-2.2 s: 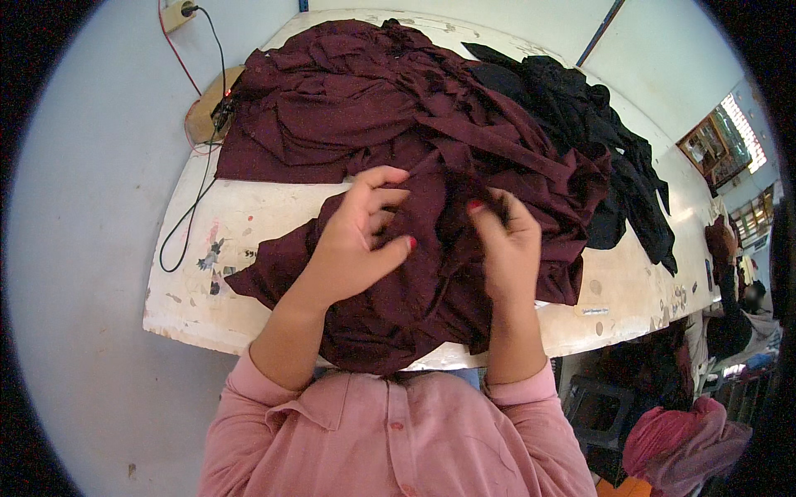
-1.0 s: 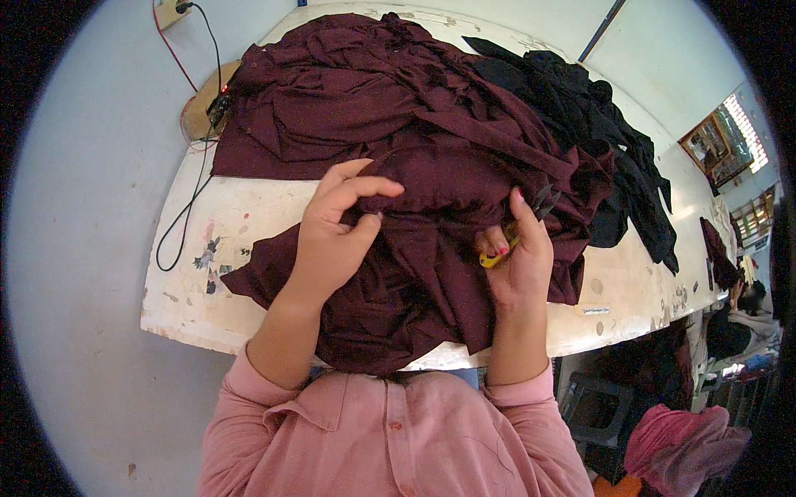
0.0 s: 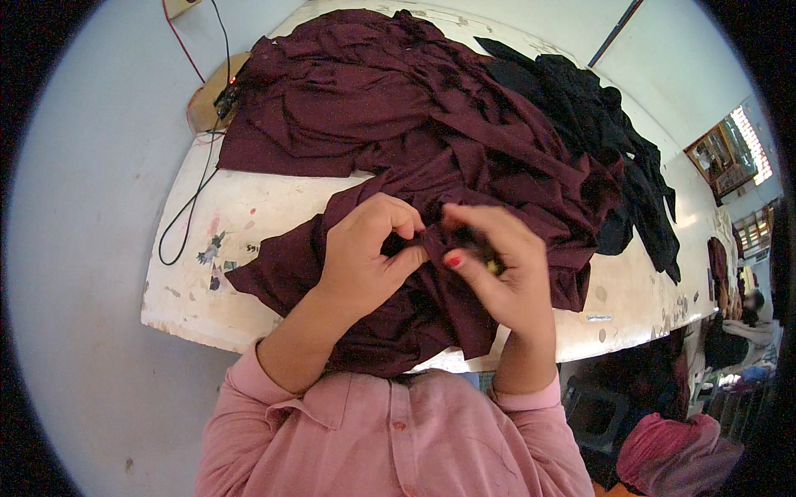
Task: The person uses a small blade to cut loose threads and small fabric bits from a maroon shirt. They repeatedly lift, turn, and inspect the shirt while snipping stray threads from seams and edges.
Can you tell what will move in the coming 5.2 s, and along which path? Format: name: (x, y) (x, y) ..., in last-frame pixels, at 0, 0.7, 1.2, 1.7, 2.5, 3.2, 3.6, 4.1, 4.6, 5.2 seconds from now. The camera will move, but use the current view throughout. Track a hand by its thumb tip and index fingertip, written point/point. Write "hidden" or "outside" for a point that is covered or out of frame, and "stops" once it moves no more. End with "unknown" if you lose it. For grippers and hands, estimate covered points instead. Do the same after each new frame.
yellow-handled thread snips: (488, 258) (494, 268) (480, 266) (495, 258) (517, 251) (466, 243) (466, 241) (466, 241) (462, 243) (496, 254)
left hand: (419, 242)/(407, 219) (416, 214)/(425, 218) (437, 240)/(444, 225) (438, 246)/(436, 208) (425, 241)/(424, 218) (435, 251)/(432, 221) (434, 257)/(429, 224) (435, 256)/(429, 225) (436, 257)/(430, 225) (425, 233)/(416, 206)
right hand: (443, 258)/(453, 213) (453, 261)/(459, 249) (457, 252)/(459, 240) (458, 247)/(467, 236) (485, 248)/(488, 211) (463, 258)/(459, 217) (465, 253)/(462, 211) (463, 254)/(461, 213) (461, 256)/(458, 216) (464, 250)/(476, 213)

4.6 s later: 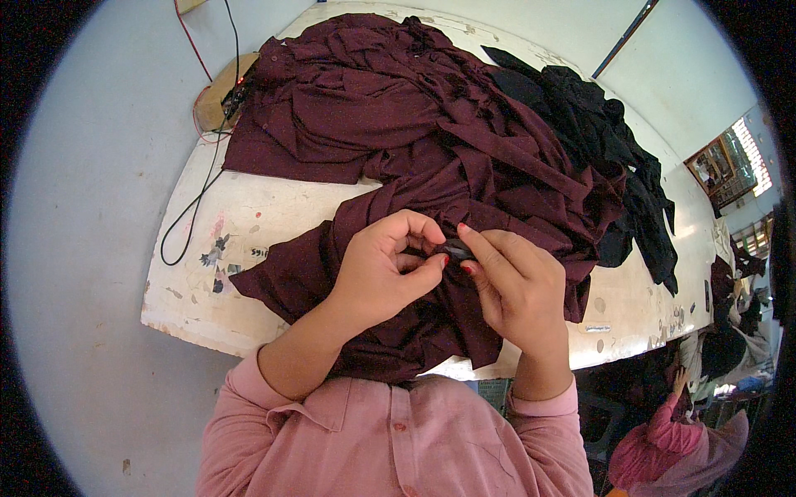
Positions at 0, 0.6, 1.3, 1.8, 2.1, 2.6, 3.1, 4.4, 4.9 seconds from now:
maroon shirt: (445, 281) (438, 275) (440, 286) (445, 288) (442, 285) (444, 281) (443, 278) (434, 265) (437, 258)
yellow-handled thread snips: (469, 255) (503, 267) (481, 258) (494, 257) (496, 254) (483, 259) (501, 244) (502, 263) (494, 240)
left hand: (442, 267)/(438, 236) (432, 244)/(425, 217) (446, 256)/(446, 235) (456, 264)/(449, 229) (446, 263)/(442, 239) (443, 262)/(441, 241) (444, 255)/(444, 235) (425, 243)/(411, 162) (426, 223)/(409, 199)
right hand: (468, 267)/(467, 228) (471, 262)/(485, 226) (460, 245)/(452, 242) (479, 241)/(467, 246) (469, 247)/(461, 234) (474, 266)/(480, 224) (476, 252)/(488, 213) (479, 256)/(479, 221) (466, 237)/(485, 207)

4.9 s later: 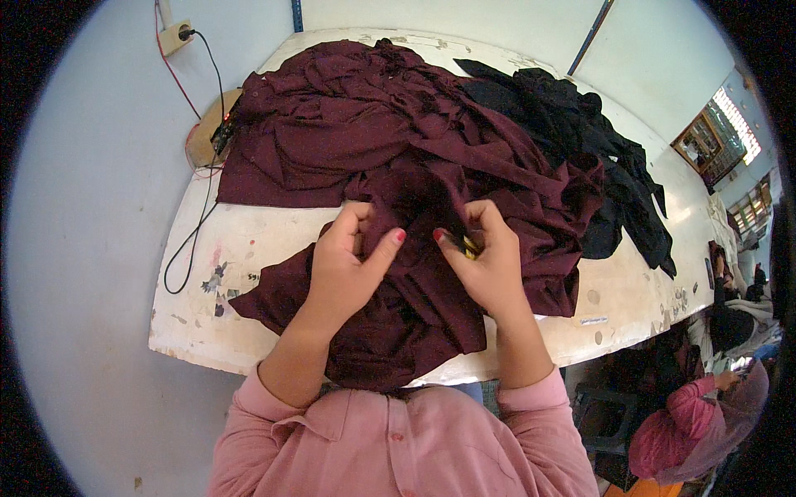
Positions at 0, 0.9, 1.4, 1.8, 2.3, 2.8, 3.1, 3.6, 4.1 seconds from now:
maroon shirt: (417, 267) (417, 288) (416, 295) (413, 291) (418, 290) (422, 288) (427, 292) (412, 268) (406, 272)
yellow-handled thread snips: (470, 245) (449, 266) (449, 266) (441, 268) (458, 258) (470, 254) (467, 263) (440, 295) (451, 288)
left hand: (402, 236)/(384, 215) (415, 244)/(420, 232) (415, 248)/(420, 231) (415, 247)/(415, 231) (417, 246)/(419, 227) (424, 254)/(423, 243) (426, 267)/(425, 261) (397, 284)/(394, 273) (406, 290)/(403, 283)
right hand: (443, 245)/(457, 214) (434, 252)/(444, 242) (435, 257)/(444, 243) (434, 258)/(443, 247) (435, 253)/(442, 243) (441, 256)/(440, 258) (440, 268)/(440, 263) (415, 291)/(425, 273) (420, 292)/(421, 279)

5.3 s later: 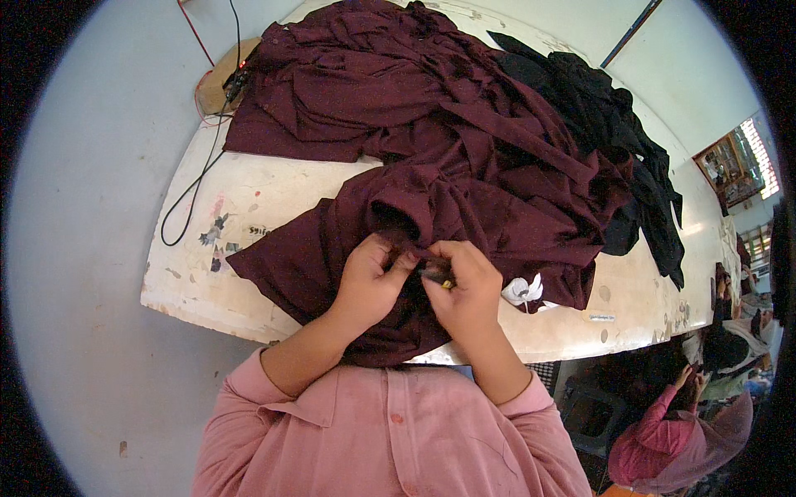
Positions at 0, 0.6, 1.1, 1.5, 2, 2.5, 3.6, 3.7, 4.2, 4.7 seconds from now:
maroon shirt: (420, 239) (425, 249) (424, 257) (407, 252) (394, 262) (398, 271) (371, 282) (353, 260) (434, 242) (377, 202)
yellow-handled thread snips: (440, 280) (480, 275) (487, 263) (460, 266) (464, 270) (523, 255) (575, 264) (572, 262) (554, 253) (537, 245)
left hand: (413, 253)/(414, 252) (408, 251)/(422, 252) (400, 262)/(395, 234) (381, 219)/(365, 233) (332, 201)/(326, 216) (287, 202)/(287, 173) (83, 306)/(55, 293) (96, 217)/(79, 206) (304, 205)/(295, 160) (182, 137)/(184, 85)
right hand: (430, 267)/(435, 247) (442, 256)/(460, 215) (441, 252)/(454, 246) (424, 267)/(434, 248) (437, 259)/(459, 215) (496, 251)/(480, 248) (541, 261)/(570, 216) (469, 314)/(496, 235) (603, 232)/(591, 215) (514, 245)/(542, 219)

